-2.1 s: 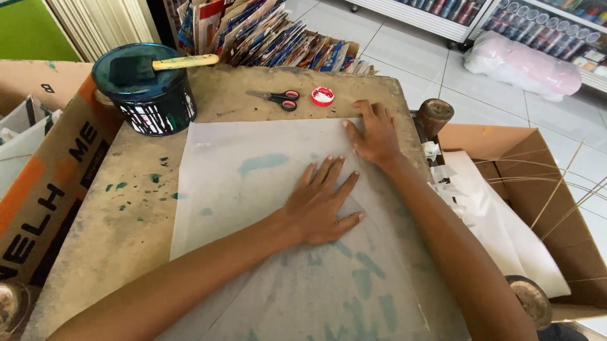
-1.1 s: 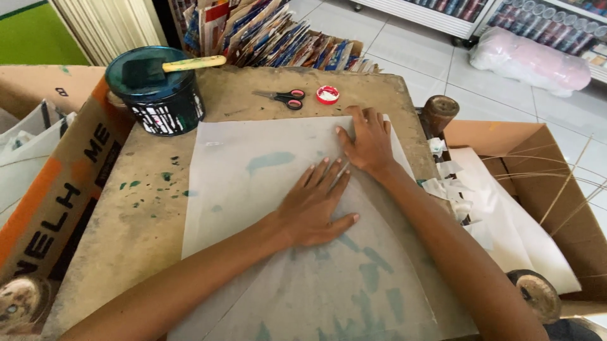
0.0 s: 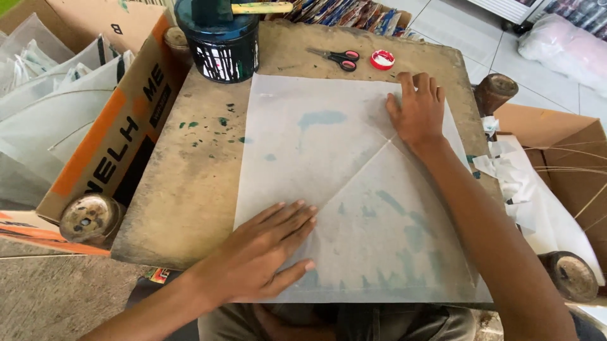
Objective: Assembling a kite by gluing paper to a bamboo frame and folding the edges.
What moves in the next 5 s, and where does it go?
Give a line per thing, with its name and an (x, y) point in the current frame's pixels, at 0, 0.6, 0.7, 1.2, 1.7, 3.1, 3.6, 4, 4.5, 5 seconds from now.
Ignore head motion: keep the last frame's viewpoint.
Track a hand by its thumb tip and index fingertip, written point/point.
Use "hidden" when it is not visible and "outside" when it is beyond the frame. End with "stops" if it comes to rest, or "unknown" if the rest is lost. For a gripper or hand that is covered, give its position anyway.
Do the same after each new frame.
left hand: (312, 266)/(316, 219) (306, 226)/(324, 215) (301, 235)/(320, 221) (262, 281)/(294, 237) (240, 306)/(293, 228) (371, 192)/(356, 197) (333, 230)/(336, 213) (323, 241)/(316, 231) (333, 230)/(336, 218) (276, 286)/(279, 276)
right hand: (390, 96)/(400, 78) (393, 97)/(401, 80) (392, 98)/(399, 81) (392, 100)/(400, 81) (392, 99)/(401, 82) (366, 124)/(371, 108) (365, 125)/(369, 113) (343, 143)/(345, 124) (333, 152)/(332, 139) (332, 153)/(331, 139)

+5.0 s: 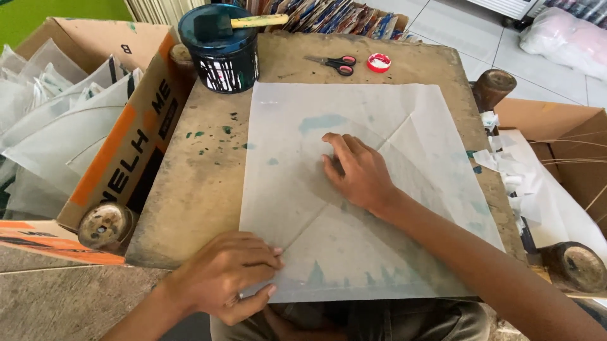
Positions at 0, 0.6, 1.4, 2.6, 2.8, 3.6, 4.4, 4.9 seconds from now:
left hand: (277, 286)/(280, 277) (367, 192)/(363, 176) (369, 152)/(370, 127) (304, 127)/(279, 101) (314, 126)/(292, 97) (302, 126)/(276, 97) (297, 128)/(279, 103) (305, 128)/(290, 106)
right hand: (329, 156)/(327, 142) (372, 130)/(381, 114) (388, 126)/(382, 101) (383, 126)/(377, 106) (382, 125)/(376, 106) (385, 122)/(378, 106) (379, 126)/(376, 107) (375, 129)/(377, 106)

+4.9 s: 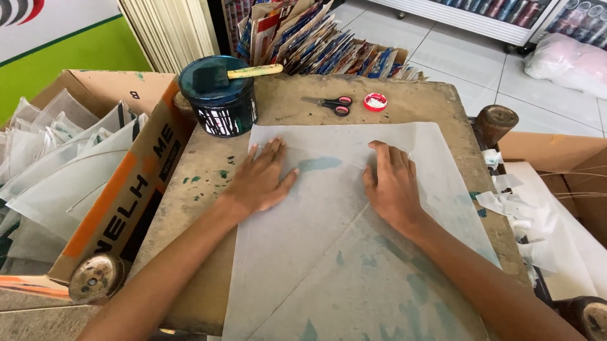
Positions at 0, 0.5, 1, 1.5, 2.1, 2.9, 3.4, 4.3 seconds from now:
left hand: (298, 171)/(285, 147) (278, 166)/(263, 146) (283, 160)/(274, 139) (280, 162)/(262, 139) (325, 173)/(315, 142) (397, 178)/(399, 170) (405, 182)/(399, 156) (404, 184)/(395, 152)
right hand: (371, 169)/(372, 147) (370, 170)/(372, 147) (369, 169)/(370, 147) (369, 170)/(371, 147) (374, 169)/(378, 146) (417, 160)/(418, 139) (422, 151)/(433, 132) (411, 141)/(420, 124)

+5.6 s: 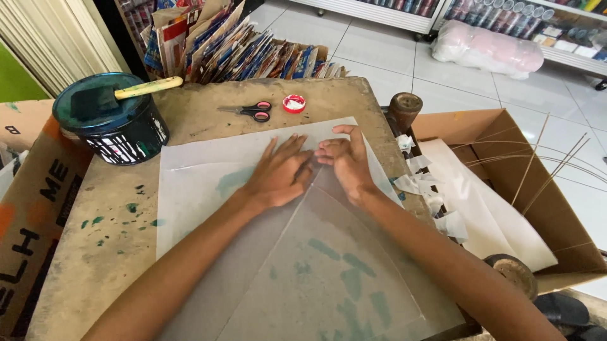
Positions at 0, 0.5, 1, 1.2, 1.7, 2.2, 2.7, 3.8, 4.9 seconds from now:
left hand: (309, 168)/(313, 155) (294, 177)/(295, 179) (290, 175)/(285, 179) (293, 176)/(289, 179) (351, 236)/(343, 190) (359, 270)/(372, 220) (360, 281)/(377, 227) (382, 333)/(396, 264) outside/(432, 325)
right hand: (329, 145)/(336, 130) (341, 141)/(352, 125) (330, 149)/(337, 131) (334, 152)/(340, 133) (355, 164)/(356, 139) (356, 169)/(348, 149) (344, 186)/(334, 161) stops

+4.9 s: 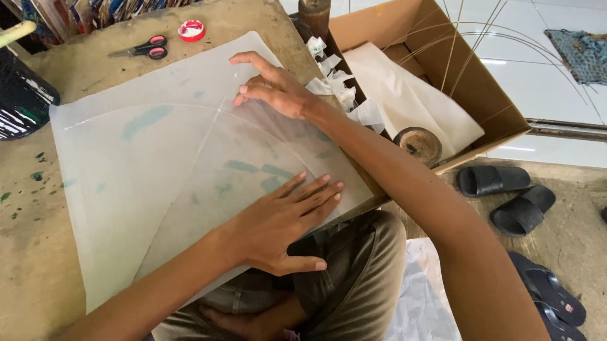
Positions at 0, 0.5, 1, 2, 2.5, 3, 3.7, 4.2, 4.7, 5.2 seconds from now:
translucent white kite paper on bamboo frame: (193, 166) (193, 166) (193, 166) (193, 166) (193, 166) (193, 166) (193, 166) (193, 166) (193, 166) (216, 165)
left hand: (326, 266)/(341, 196) (332, 271)/(349, 204) (311, 224)/(317, 168) (325, 260)/(339, 203) (298, 187)/(296, 141) (304, 233)/(311, 187) (209, 190)/(201, 159) (174, 226)/(170, 200) (183, 192)/(180, 183) (223, 70)/(228, 71)
right hand: (241, 91)/(229, 67) (239, 92)/(227, 66) (241, 92)/(227, 63) (239, 92)/(227, 65) (238, 92)/(228, 66) (237, 95)/(226, 66) (234, 101)/(211, 76) (235, 106)/(212, 84) (251, 72)/(238, 48) (267, 46)/(258, 26)

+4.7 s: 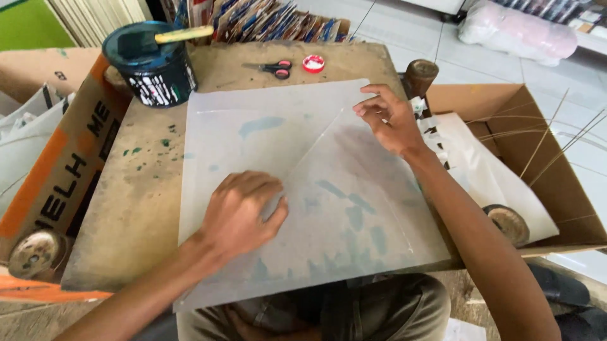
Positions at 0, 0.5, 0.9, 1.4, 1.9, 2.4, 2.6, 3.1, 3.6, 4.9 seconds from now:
left hand: (284, 198)/(280, 189) (331, 104)/(334, 106) (343, 105)/(340, 101) (341, 106)/(340, 98) (351, 112)/(339, 101) (357, 110)/(340, 99) (357, 110)/(340, 100) (352, 108)/(334, 94) (328, 115)/(335, 111) (266, 122)/(255, 102)
right hand: (364, 115)/(360, 93) (373, 96)/(371, 77) (369, 90)/(364, 76) (365, 106)/(359, 85) (363, 111)/(357, 87) (368, 104)/(367, 86) (369, 100)/(368, 86) (363, 107)/(362, 91) (353, 108)/(341, 86) (354, 111)/(343, 92)

